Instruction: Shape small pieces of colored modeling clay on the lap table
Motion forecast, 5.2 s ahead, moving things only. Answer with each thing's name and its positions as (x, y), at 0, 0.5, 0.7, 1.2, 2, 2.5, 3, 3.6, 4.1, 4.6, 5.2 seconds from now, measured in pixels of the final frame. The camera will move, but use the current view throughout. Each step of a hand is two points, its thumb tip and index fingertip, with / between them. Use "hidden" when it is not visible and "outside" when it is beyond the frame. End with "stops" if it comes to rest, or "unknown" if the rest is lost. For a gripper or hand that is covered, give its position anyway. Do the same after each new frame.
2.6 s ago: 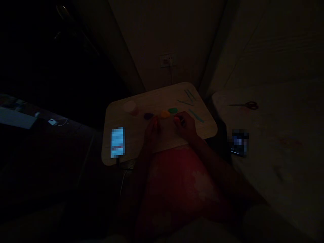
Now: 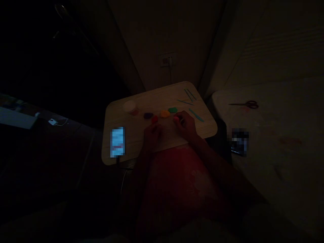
left hand: (162, 126)/(161, 131) (162, 124)/(163, 124) (163, 124)/(163, 128) (162, 124)/(160, 132) (162, 124)/(162, 121) (160, 123)/(163, 125) (165, 129)/(162, 133) (161, 124)/(164, 122) (162, 125)/(165, 130) unknown

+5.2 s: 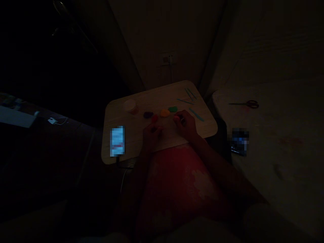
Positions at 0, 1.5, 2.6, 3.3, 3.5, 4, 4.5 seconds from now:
left hand: (163, 127)/(160, 131) (161, 124)/(164, 126) (162, 125)/(163, 126) (162, 123)/(162, 125) (162, 124)/(163, 128) (160, 122)/(161, 121) (163, 125)/(162, 127)

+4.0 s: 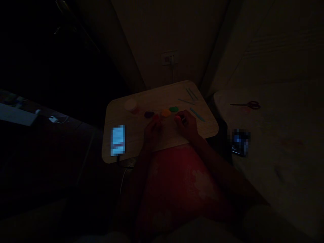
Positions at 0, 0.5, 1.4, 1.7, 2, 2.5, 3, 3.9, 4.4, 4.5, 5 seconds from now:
small pink clay piece: (178, 117) (178, 118) (178, 117) (178, 118) (179, 117) (185, 116) stops
left hand: (161, 122)/(162, 120) (164, 125)/(163, 127) (164, 125)/(165, 122) (161, 124)/(163, 126) (162, 125)/(163, 127) (161, 123)/(163, 122) (162, 124)/(164, 126) (165, 127)/(163, 130) (163, 125)/(165, 126) (163, 125)/(164, 125) (161, 123)/(162, 127)
right hand: (176, 117)/(176, 118) (176, 118)/(176, 118) (176, 118)/(176, 118) (176, 117)/(176, 118) (177, 117)/(177, 117) (184, 116)/(179, 116) stops

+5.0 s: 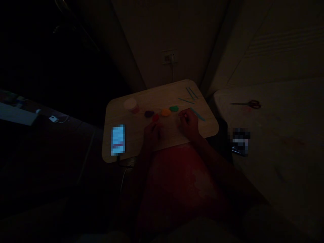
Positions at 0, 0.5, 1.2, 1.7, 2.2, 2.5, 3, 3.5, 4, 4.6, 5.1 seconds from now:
left hand: (161, 123)/(162, 127) (160, 122)/(161, 121) (161, 123)/(162, 126) (164, 124)/(165, 126) (161, 123)/(164, 121) (162, 123)/(162, 121) (160, 122)/(163, 127) (164, 125)/(164, 122) (167, 130)/(162, 129) (163, 128)/(162, 133) (165, 125)/(166, 124)
right hand: (182, 116)/(180, 117) (185, 118)/(180, 116) (179, 126)/(179, 121) (177, 126)/(176, 125) (171, 120)/(170, 122) (171, 120)/(170, 121) (171, 121)/(171, 123) stops

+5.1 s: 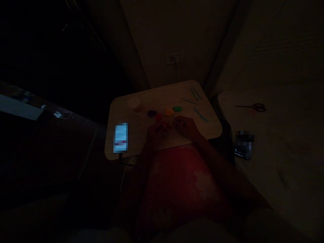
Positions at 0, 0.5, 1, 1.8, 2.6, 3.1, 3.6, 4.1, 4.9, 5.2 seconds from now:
left hand: (168, 125)/(168, 123) (169, 126)/(168, 130) (161, 122)/(162, 132) (164, 121)/(165, 120) (166, 126)/(164, 130) (162, 121)/(166, 120) (167, 125)/(166, 127) (164, 122)/(165, 127) (165, 125)/(164, 127) (166, 122)/(167, 125)

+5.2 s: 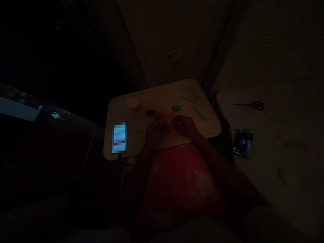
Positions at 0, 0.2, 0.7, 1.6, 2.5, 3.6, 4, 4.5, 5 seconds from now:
left hand: (165, 122)/(166, 124) (165, 123)/(167, 125) (165, 123)/(163, 129) (165, 124)/(166, 122) (162, 121)/(163, 118) (164, 123)/(167, 122) stops

